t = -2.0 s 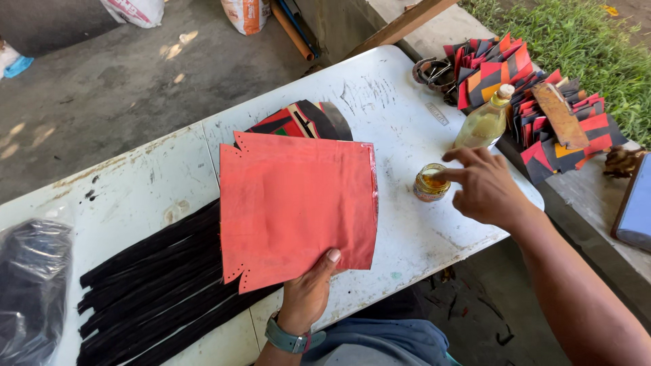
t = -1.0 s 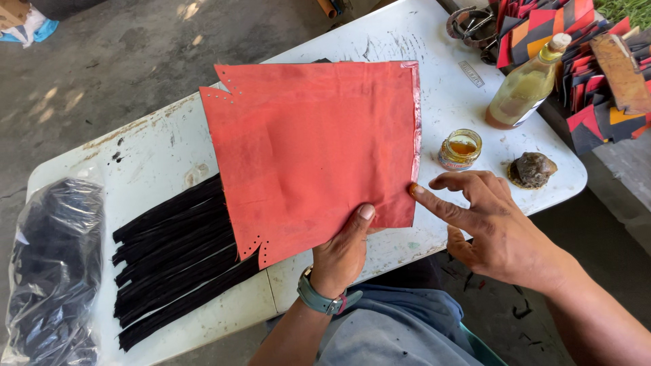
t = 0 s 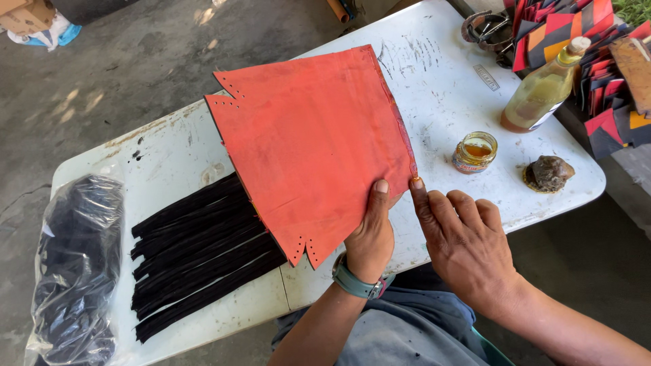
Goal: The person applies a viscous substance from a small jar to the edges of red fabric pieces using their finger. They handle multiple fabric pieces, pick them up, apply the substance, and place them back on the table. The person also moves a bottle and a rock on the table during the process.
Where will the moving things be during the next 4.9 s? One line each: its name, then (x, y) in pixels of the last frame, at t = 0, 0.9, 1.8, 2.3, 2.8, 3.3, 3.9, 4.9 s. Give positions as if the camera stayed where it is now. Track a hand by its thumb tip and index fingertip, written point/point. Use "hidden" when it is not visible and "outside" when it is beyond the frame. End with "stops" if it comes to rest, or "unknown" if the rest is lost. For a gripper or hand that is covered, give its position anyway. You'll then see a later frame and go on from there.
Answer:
red notched fabric piece: (317, 153) (348, 152) (350, 142) (342, 144) (349, 167) (355, 173) (384, 46) (407, 39)
left hand: (381, 186)/(388, 175) (366, 213)/(363, 202) (371, 209)/(369, 203) (362, 214)/(359, 206) (360, 233)/(355, 219) (358, 232)/(353, 212) (419, 72)/(407, 61) (430, 142)/(423, 123)
right hand: (436, 232)/(418, 182) (484, 220)/(463, 171) (458, 242)/(424, 217) (476, 235)/(438, 212) (514, 187)/(479, 157) (527, 174)/(491, 151) (472, 189)/(485, 161) (463, 209)/(474, 182)

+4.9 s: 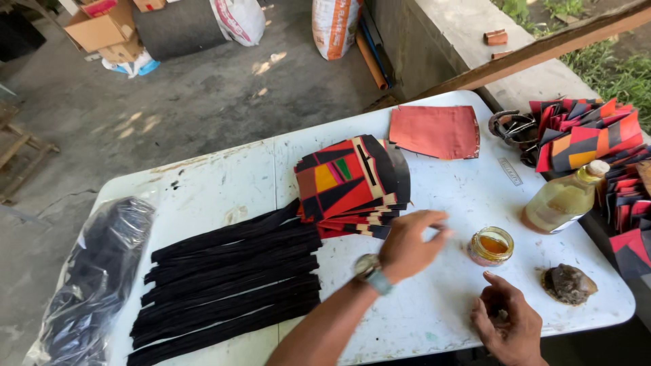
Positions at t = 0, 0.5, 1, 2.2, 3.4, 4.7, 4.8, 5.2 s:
red notched fabric piece: hidden hidden hidden hidden (356, 262) (346, 276) (348, 274) (361, 265)
stack of multicolored patchwork panels: (351, 186) (351, 188) (356, 184) (370, 174) (353, 310) (408, 274) stops
left hand: (448, 228)/(443, 208) (348, 202)/(344, 178) (331, 159)/(314, 178) (357, 153)/(334, 139) (322, 254)/(294, 226) (358, 323)/(362, 309) (360, 325)/(362, 311) (372, 328)/(370, 310)
right hand: (477, 303)/(491, 276) (429, 260)/(452, 221) (402, 184)/(441, 170) (415, 201)/(456, 184) (428, 281)/(427, 238) (533, 261)/(497, 243) stops

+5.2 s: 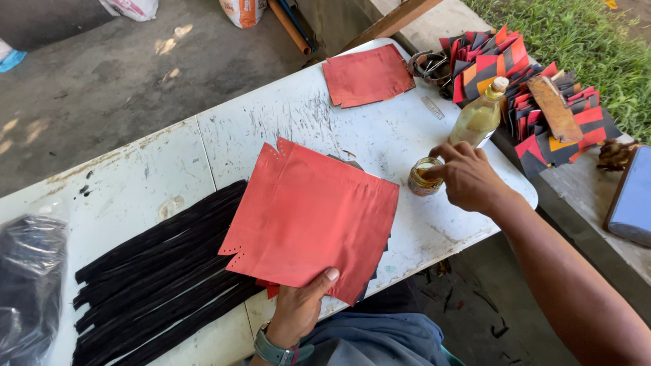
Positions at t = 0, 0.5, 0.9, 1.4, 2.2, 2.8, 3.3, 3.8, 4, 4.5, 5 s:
red notched fabric piece: (312, 221) (321, 212) (317, 214) (313, 211) (299, 207) (296, 199) (319, 188) (309, 185) (306, 182) (298, 173) (295, 180)
left hand: (334, 275)/(330, 260) (338, 270)/(335, 259) (335, 276)/(332, 260) (332, 272)/(329, 257) (327, 264)/(320, 247) (333, 250)/(323, 232) (351, 248)/(343, 235) (350, 246)/(343, 234) (348, 241)/(341, 228) (348, 227)/(342, 217) (346, 217)/(339, 207)
right hand: (456, 180)/(424, 175) (485, 216)/(448, 195) (465, 204)/(423, 188) (451, 235)/(420, 188) (462, 201)/(432, 180) (466, 184)/(434, 173) (446, 226)/(421, 167) (442, 234)/(394, 195) (438, 242)/(387, 203) (425, 247)/(379, 216) (443, 194)/(435, 173)

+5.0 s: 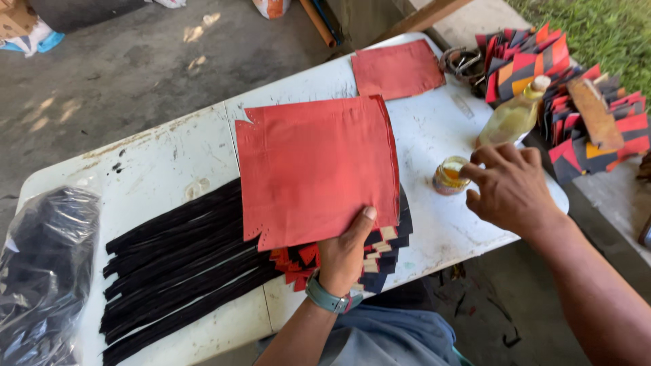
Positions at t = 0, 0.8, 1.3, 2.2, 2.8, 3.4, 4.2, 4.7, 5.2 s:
red notched fabric piece: (320, 171) (325, 172) (312, 171) (315, 166) (328, 111) (367, 64) (378, 70) (378, 75) (383, 71)
left hand: (369, 210)/(362, 200) (388, 223)/(382, 215) (378, 209)/(373, 204) (383, 209)/(385, 192) (375, 140)/(362, 128) (403, 78)/(382, 80) (409, 75)/(397, 82) (399, 79)/(389, 98) (365, 92)/(371, 93)
right hand: (468, 195)/(461, 173) (442, 233)/(410, 190) (438, 253)/(415, 214) (423, 247)/(406, 195) (452, 228)/(460, 195) (454, 215)/(485, 182) (447, 230)/(479, 196) (449, 222)/(479, 188) (413, 230)/(427, 180)

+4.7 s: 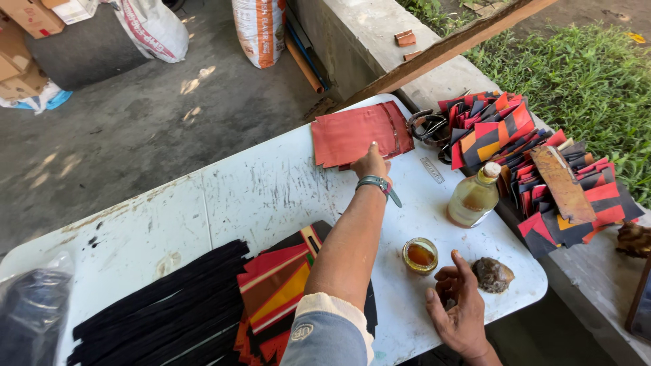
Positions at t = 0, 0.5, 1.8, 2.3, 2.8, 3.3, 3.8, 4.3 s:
red notched fabric piece: (353, 136) (338, 155) stops
red notched fabric piece: hidden (316, 291) (301, 292) (302, 288) (304, 282) (303, 276) (306, 283) (299, 281)
left hand: (373, 140)/(366, 156) (328, 171)/(337, 167) (313, 327)/(311, 303) (315, 336)/(313, 307) (322, 335)/(320, 311) (321, 335)/(322, 316) (323, 346)/(324, 328) (320, 340)/(320, 321)
right hand: (430, 292)/(459, 255) (387, 311)/(395, 261) (428, 274)/(424, 241) (426, 275)/(422, 244) (433, 278)/(425, 240) (445, 338)/(421, 271) (418, 320)/(392, 249) (409, 329)/(377, 274)

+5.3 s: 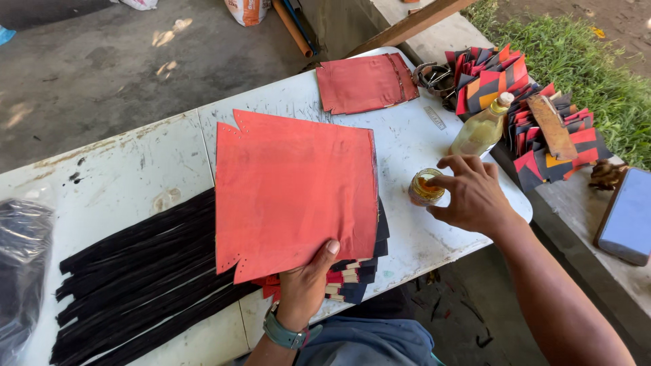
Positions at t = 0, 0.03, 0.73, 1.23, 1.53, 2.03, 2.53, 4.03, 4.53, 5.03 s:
red notched fabric piece: (297, 193) (299, 192) (305, 179) (319, 182) (314, 183) (298, 175) (292, 167) (297, 180) (297, 183) (290, 176)
left hand: (332, 242)/(328, 232) (333, 242)/(329, 232) (334, 230)/(330, 215) (345, 232)/(343, 223) (348, 235)/(347, 223) (341, 224)/(339, 212) (340, 211)/(341, 201) (346, 219)/(345, 208) (345, 223)/(347, 215) (343, 215)/(343, 205)
right hand: (432, 212)/(430, 186) (429, 212)/(429, 187) (440, 226)/(432, 184) (438, 264)/(417, 186) (418, 261)/(397, 185) (413, 258)/(382, 206) (407, 255)/(393, 207) (406, 247)/(385, 220) (408, 227)/(396, 180) (398, 262)/(378, 219)

